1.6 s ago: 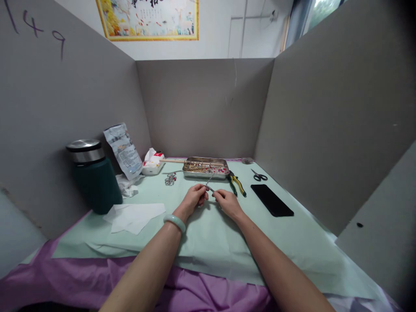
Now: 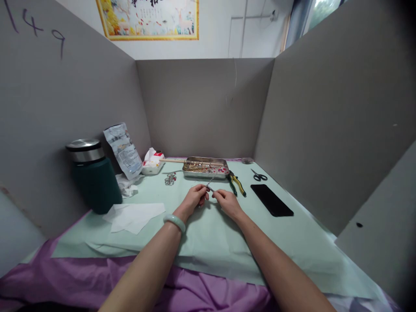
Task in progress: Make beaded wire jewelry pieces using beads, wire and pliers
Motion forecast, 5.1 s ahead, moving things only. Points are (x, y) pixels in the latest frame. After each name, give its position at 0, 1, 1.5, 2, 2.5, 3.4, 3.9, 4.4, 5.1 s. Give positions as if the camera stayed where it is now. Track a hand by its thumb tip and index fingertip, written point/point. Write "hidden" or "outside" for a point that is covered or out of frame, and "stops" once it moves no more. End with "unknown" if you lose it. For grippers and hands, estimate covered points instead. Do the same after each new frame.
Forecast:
right hand: (215, 193)/(213, 199) (215, 192)/(212, 198) (214, 193)/(211, 198) (214, 194)/(212, 198) (215, 193)/(212, 199) (212, 196)/(211, 201) (210, 200)/(209, 203) stops

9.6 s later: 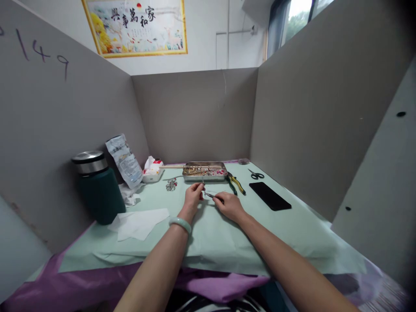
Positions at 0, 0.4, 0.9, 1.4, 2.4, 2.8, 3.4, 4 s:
small black-handled pliers: (213, 197) (212, 198) (211, 200) (218, 197) (214, 200) (223, 187) (216, 193) (211, 190)
beaded wire piece: (204, 190) (205, 190) (203, 190) (203, 191) (206, 192) (202, 192) (208, 193) (207, 199)
left hand: (205, 184)/(205, 186) (207, 185)/(207, 185) (203, 184)/(202, 185) (205, 186)/(204, 188) (206, 188)/(206, 191) (200, 183)/(203, 189) (208, 189)/(209, 192) (212, 190)/(211, 193)
right hand: (215, 198)/(214, 200) (214, 199)/(213, 201) (214, 200)/(215, 203) (219, 196)/(220, 197) (216, 200)/(216, 201) (223, 187)/(222, 189) (217, 187)/(217, 193) (211, 197)/(211, 186)

